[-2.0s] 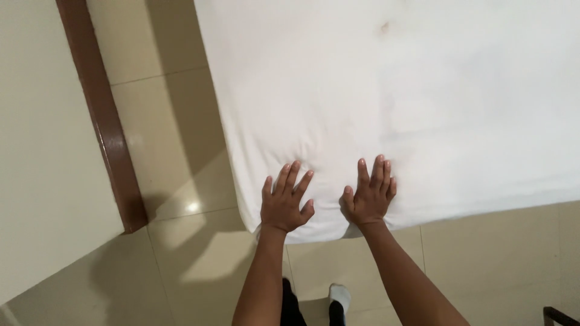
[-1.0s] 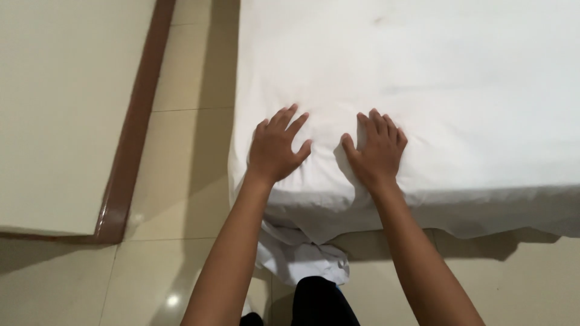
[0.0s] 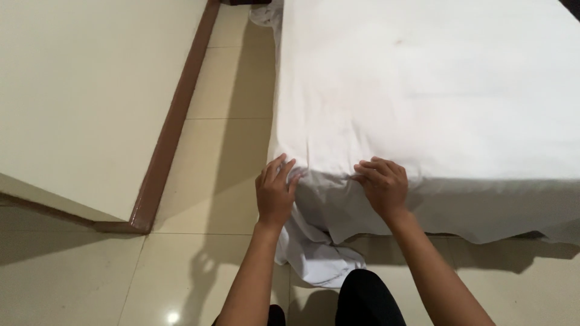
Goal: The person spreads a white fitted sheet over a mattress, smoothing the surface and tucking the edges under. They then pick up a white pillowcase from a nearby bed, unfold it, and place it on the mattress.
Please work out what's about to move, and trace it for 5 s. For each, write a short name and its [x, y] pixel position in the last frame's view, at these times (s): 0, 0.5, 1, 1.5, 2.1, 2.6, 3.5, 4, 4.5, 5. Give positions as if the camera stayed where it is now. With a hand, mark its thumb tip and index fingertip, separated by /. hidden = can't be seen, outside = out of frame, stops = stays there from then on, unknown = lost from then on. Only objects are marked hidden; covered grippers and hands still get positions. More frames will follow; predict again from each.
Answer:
white bed sheet: [417, 113] [413, 104] [414, 103] [411, 100] [420, 102] [427, 113] [427, 114] [432, 109] [419, 107] [424, 113]
left hand: [298, 176]/[293, 161] [280, 172]/[278, 173] [285, 182]/[281, 180] [282, 198]/[279, 196] [281, 200]/[268, 179] [329, 191]/[323, 169] [316, 188]/[318, 186] [311, 198]/[315, 191] [277, 190]/[270, 185] [271, 190]/[264, 185]
right hand: [356, 176]/[358, 167] [357, 168]/[357, 171] [358, 171]/[358, 172] [360, 170]/[363, 171] [332, 196]/[327, 182] [366, 186]/[365, 184] [361, 188]/[359, 188] [364, 195]/[364, 197] [322, 186]/[318, 162] [363, 177]/[362, 156]

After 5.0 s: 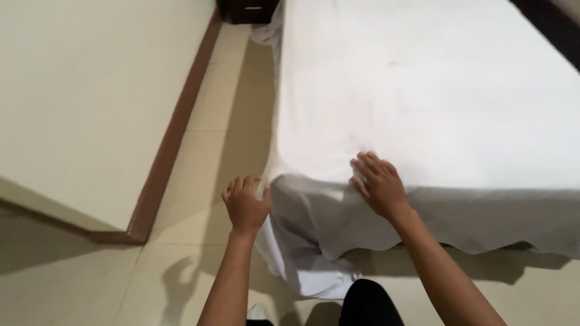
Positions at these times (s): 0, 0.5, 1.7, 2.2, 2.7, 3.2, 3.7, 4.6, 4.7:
white bed sheet: [412, 127] [406, 155] stops
left hand: [266, 189]/[260, 184] [360, 171]/[344, 143] [350, 183]/[349, 166] [355, 168]/[355, 151] [454, 188]/[438, 171] [505, 189]/[491, 169] [510, 194]/[495, 175] stops
right hand: [355, 181]/[354, 161] [392, 152]/[404, 136] [380, 175]/[388, 158] [384, 163]/[393, 147] [505, 203]/[505, 182] [547, 189]/[552, 170] [553, 188]/[558, 168] [541, 179]/[546, 161] [544, 181]/[546, 165]

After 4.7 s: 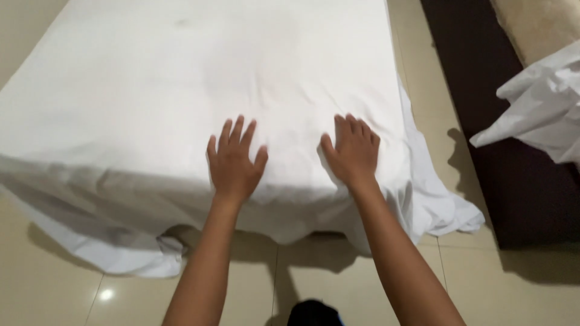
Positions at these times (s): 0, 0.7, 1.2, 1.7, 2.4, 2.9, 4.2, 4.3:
white bed sheet: [227, 109] [227, 109] [227, 109] [226, 92] [230, 90] [233, 93] [229, 98] [229, 102]
left hand: [265, 148]/[254, 123] [345, 180]/[342, 147] [350, 179]/[347, 146] [349, 179]/[347, 146] [349, 178]/[347, 144] [347, 181]/[346, 148] [284, 185]/[284, 179] [283, 187]/[284, 184]
right hand: [325, 138]/[340, 117] [370, 196]/[393, 166] [396, 209]/[411, 187] [410, 192]/[406, 190] [407, 213]/[403, 213] [362, 202]/[381, 202] [337, 187]/[338, 185] [337, 189]/[336, 191]

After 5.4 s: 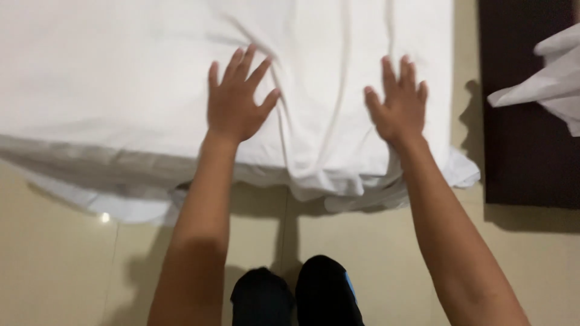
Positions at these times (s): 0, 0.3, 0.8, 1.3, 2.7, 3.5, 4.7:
white bed sheet: [236, 81] [238, 67] [238, 67] [238, 67] [238, 67] [256, 72] [251, 72]
left hand: [278, 93]/[268, 59] [269, 88]/[265, 54] [256, 92]/[260, 67] [257, 97]/[261, 70] [265, 117]/[268, 95] [243, 131]/[243, 129] [145, 112]/[148, 102]
right hand: [367, 90]/[387, 59] [359, 88]/[376, 61] [353, 101]/[373, 76] [355, 106]/[375, 80] [365, 106]/[380, 84] [276, 150]/[278, 131] [190, 136]/[187, 122]

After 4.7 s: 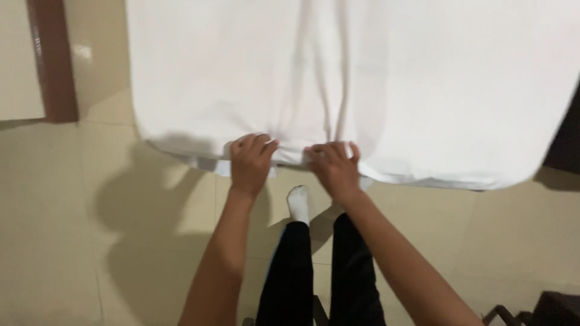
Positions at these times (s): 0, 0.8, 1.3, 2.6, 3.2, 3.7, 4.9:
white bed sheet: [349, 81] [333, 83] [327, 85] [327, 85] [327, 85] [327, 85] [315, 90]
left hand: [273, 149]/[276, 140] [241, 135]/[236, 123] [230, 119]/[222, 90] [231, 126]/[223, 98] [238, 119]/[227, 89] [244, 147]/[236, 121] [215, 170]/[218, 169]
right hand: [311, 164]/[308, 152] [285, 149]/[283, 135] [286, 123]/[291, 97] [286, 125]/[289, 99] [294, 116]/[295, 89] [297, 147]/[299, 123] [250, 182]/[245, 179]

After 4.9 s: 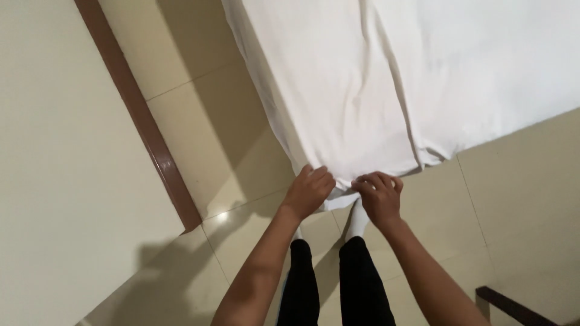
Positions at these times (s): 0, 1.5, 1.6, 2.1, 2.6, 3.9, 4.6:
white bed sheet: [399, 77] [443, 89] [458, 83] outside stops
left hand: [327, 184]/[330, 182] [348, 192]/[344, 190] [366, 208]/[363, 198] [548, 268]/outside outside outside outside
right hand: [360, 186]/[355, 184] [372, 218]/[372, 206] [382, 222]/[382, 208] [546, 263]/[579, 239] outside outside outside

